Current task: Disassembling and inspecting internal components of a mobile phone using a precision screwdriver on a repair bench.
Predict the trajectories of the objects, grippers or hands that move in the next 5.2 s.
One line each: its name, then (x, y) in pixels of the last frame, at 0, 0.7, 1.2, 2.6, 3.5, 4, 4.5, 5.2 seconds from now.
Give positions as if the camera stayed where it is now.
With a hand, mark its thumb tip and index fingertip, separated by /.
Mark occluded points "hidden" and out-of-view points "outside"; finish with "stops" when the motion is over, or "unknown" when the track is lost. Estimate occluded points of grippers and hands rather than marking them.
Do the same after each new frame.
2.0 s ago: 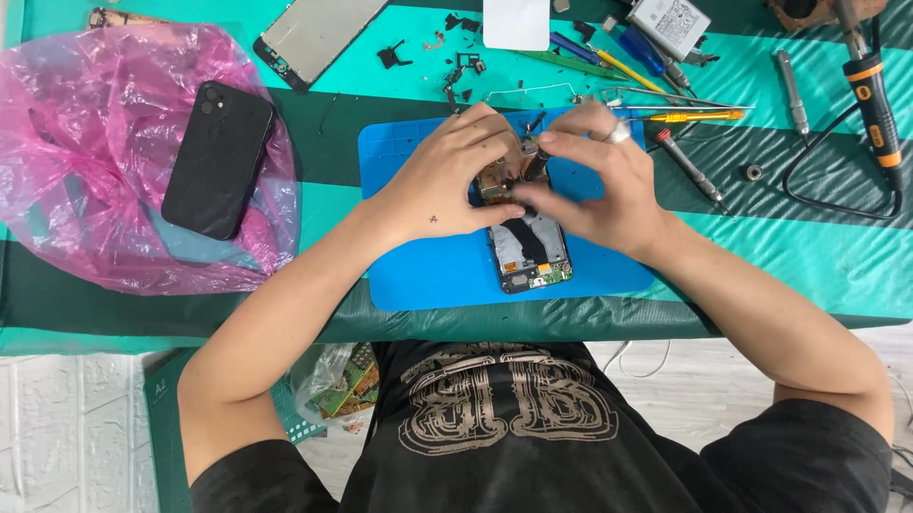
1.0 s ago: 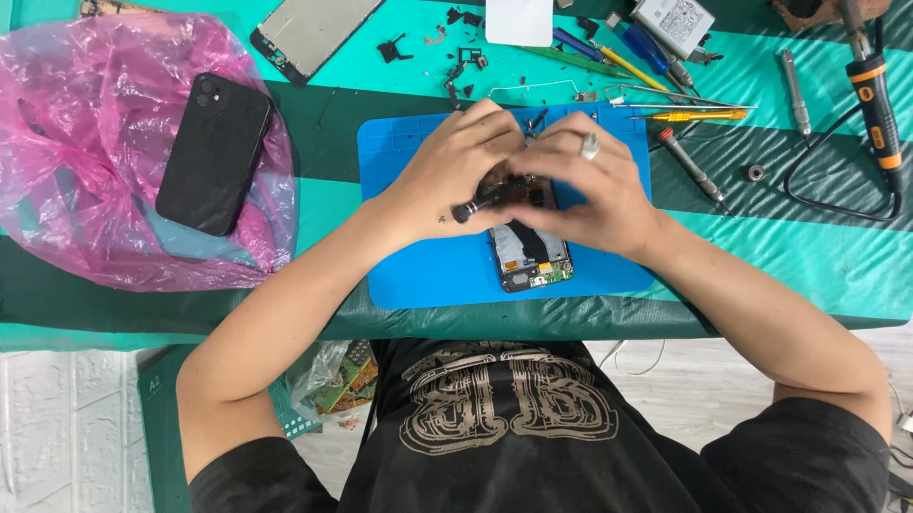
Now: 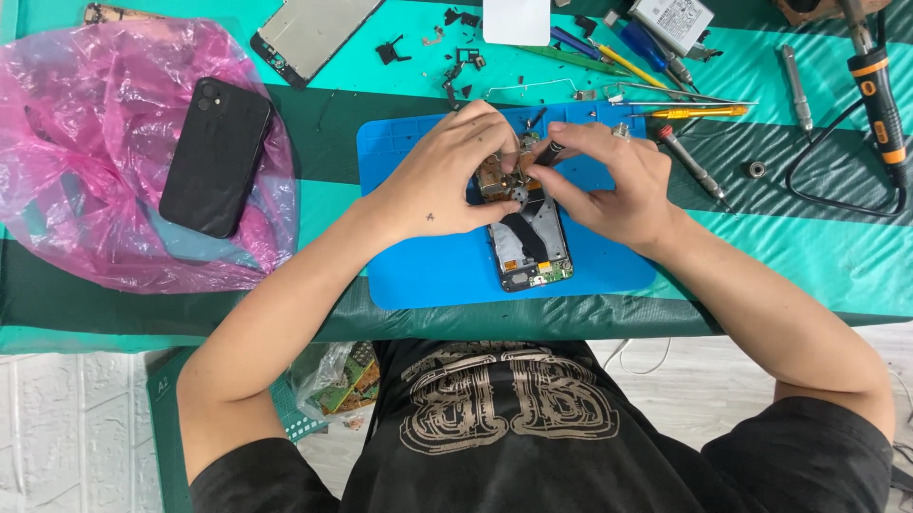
black precision screwdriver: (546, 155) (552, 155) (542, 170) (522, 161) (537, 168) (559, 133) (582, 97) (551, 95)
left hand: (512, 202)/(504, 173) (512, 203)/(503, 174) (515, 202)/(503, 169) (518, 210)/(500, 177) (517, 213)/(520, 145) (518, 207)/(503, 175) (524, 200)/(510, 171) (493, 134)/(490, 125)
right hand: (545, 171)/(560, 129) (544, 169)/(566, 132) (538, 185)/(554, 152) (519, 162)/(470, 112) (540, 175)/(468, 113) (521, 149)/(483, 109) (559, 79)/(536, 22) (529, 84)/(529, 22)

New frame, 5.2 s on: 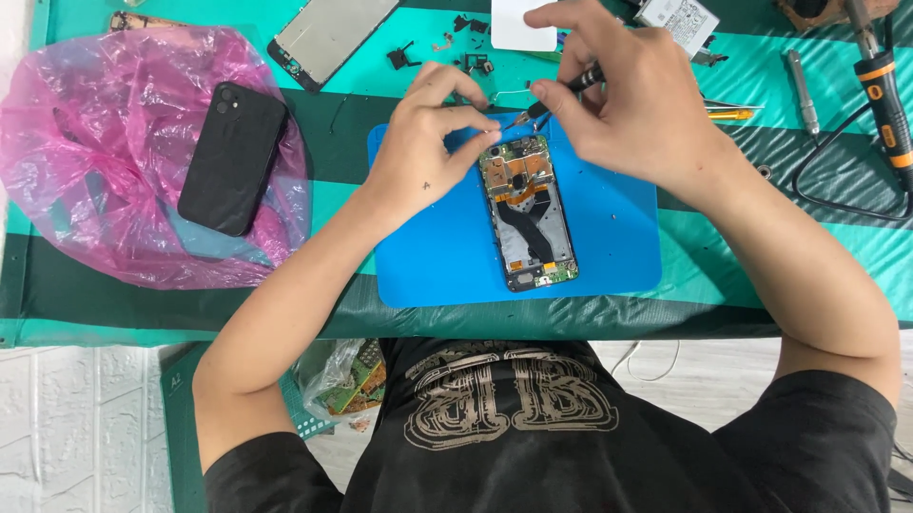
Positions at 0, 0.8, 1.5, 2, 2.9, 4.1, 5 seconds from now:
black precision screwdriver: (559, 95) (622, 112) (626, 171) (617, 174) (617, 174) (617, 174) (610, 174)
thin white antenna cable: (519, 91) (519, 91) (519, 91) (519, 91) (528, 102) (544, 126) (570, 174)
left hand: (503, 134)/(499, 126) (487, 125)/(490, 111) (508, 79)/(497, 88) (492, 62)/(495, 75) (446, 49)/(433, 41) (540, 146)/(547, 137) (547, 186)/(545, 174)
right hand: (539, 85)/(538, 24) (607, 119)/(614, 102) (608, 187)/(610, 159) (612, 110)/(607, 95) (570, 108)/(582, 87) (567, 168)/(558, 131) (610, 174)/(602, 164)

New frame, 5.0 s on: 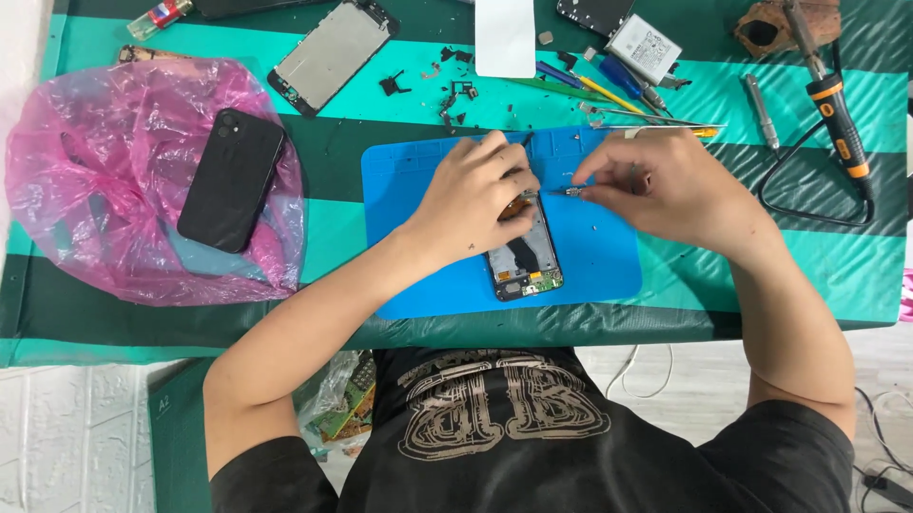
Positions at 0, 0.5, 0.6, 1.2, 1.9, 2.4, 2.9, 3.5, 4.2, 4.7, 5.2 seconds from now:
opened phone with exposed circuit board: (521, 245) (521, 245) (521, 245) (521, 245) (521, 245) (521, 245) (521, 245) (521, 245) (515, 224) stops
thin white antenna cable: (551, 191) (563, 186) (560, 196) (560, 194) (553, 201) (558, 209) (557, 209) (557, 208) (551, 220) (553, 207) (575, 204)
left hand: (530, 203)/(528, 192) (527, 187)/(546, 185) (521, 184)/(544, 183) (527, 187)/(561, 174) (534, 184)/(534, 182) (507, 180)/(500, 157) (531, 173)/(547, 154) (510, 140)/(510, 143) (510, 238)/(498, 153) (508, 246)/(501, 158) (480, 259)/(488, 157)
right hand: (587, 191)/(579, 182) (577, 206)/(569, 200) (575, 214)/(562, 205) (577, 217)/(564, 205) (560, 208)/(556, 199) (563, 219)/(545, 205) (561, 217)/(544, 205) (562, 218)/(544, 204) (562, 222)/(564, 224) (561, 213)/(557, 209) (561, 192)/(552, 198)

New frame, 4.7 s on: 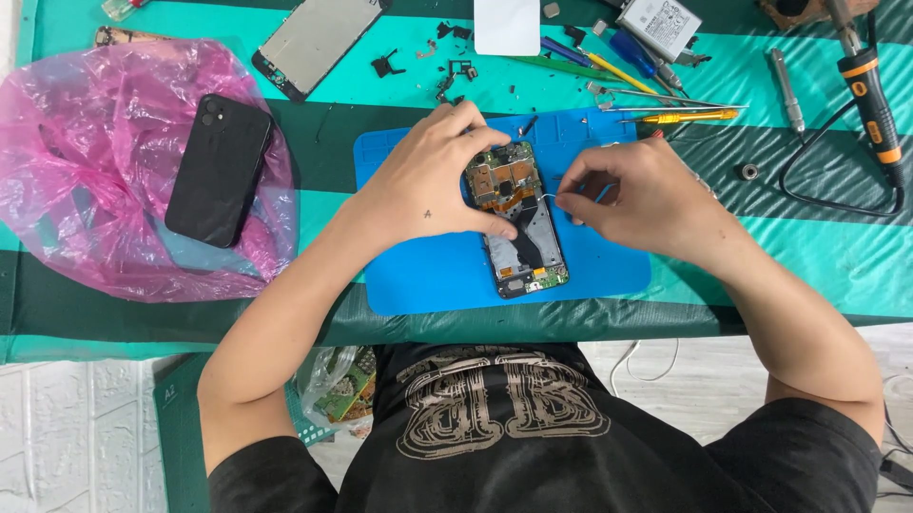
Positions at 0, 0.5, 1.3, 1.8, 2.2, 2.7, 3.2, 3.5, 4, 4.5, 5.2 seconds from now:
opened phone with exposed circuit board: (515, 217) (513, 215) (512, 217) (514, 226) (514, 225) (521, 224) (526, 226) stops
thin white antenna cable: (558, 198) (580, 196) (582, 188) (584, 189) (558, 203) (557, 200) (550, 197) (552, 203) stops
left hand: (509, 239)/(502, 145) (480, 252)/(488, 143) (481, 259)/(494, 138) (510, 184)/(517, 163) (515, 167)/(544, 149) (539, 192)/(545, 168) (516, 195)/(546, 168) (525, 195)/(547, 174) stops
right hand: (566, 205)/(562, 200) (566, 182)/(556, 189) (569, 176)/(558, 185) (567, 179)/(559, 183) (559, 208)/(562, 200) (555, 209)/(561, 206) (561, 206)/(567, 206) (558, 210)/(567, 212) stops

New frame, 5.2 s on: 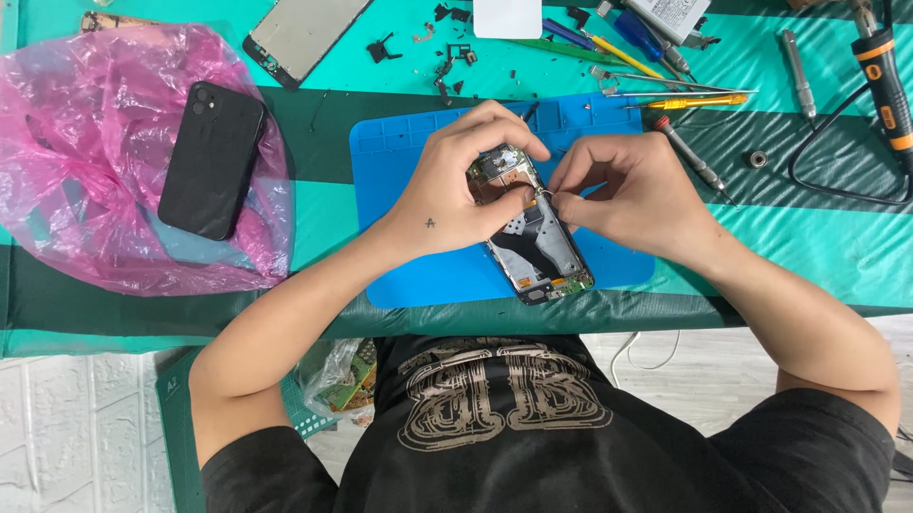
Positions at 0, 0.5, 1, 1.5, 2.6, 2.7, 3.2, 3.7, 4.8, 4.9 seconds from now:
thin white antenna cable: (551, 194) (550, 193) (550, 195) (550, 196) (581, 213) (581, 213) (583, 214) (583, 215) hidden hidden

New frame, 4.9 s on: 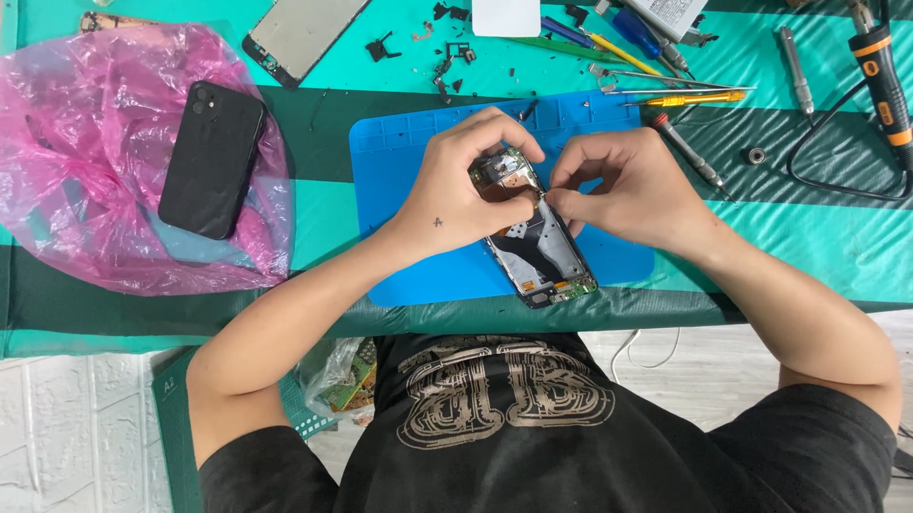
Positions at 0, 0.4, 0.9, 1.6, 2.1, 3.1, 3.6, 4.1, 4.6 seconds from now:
opened phone with exposed circuit board: (532, 227) (533, 227) (532, 227) (533, 229) (534, 229) (527, 216) (520, 209) stops
left hand: (525, 190)/(540, 159) (525, 190)/(539, 157) (525, 195)/(540, 159) (524, 198)/(535, 163) (524, 199)/(539, 162) (511, 184)/(523, 151) (498, 173)/(513, 144) (497, 168)/(515, 143) (496, 164)/(514, 140)
right hand: (553, 200)/(552, 196) (553, 199)/(554, 196) (549, 203)/(552, 198) (547, 203)/(551, 198) (549, 204)/(550, 199) (553, 190)/(541, 178) (550, 188)/(534, 178) (553, 192)/(535, 190) (554, 189)/(538, 189)

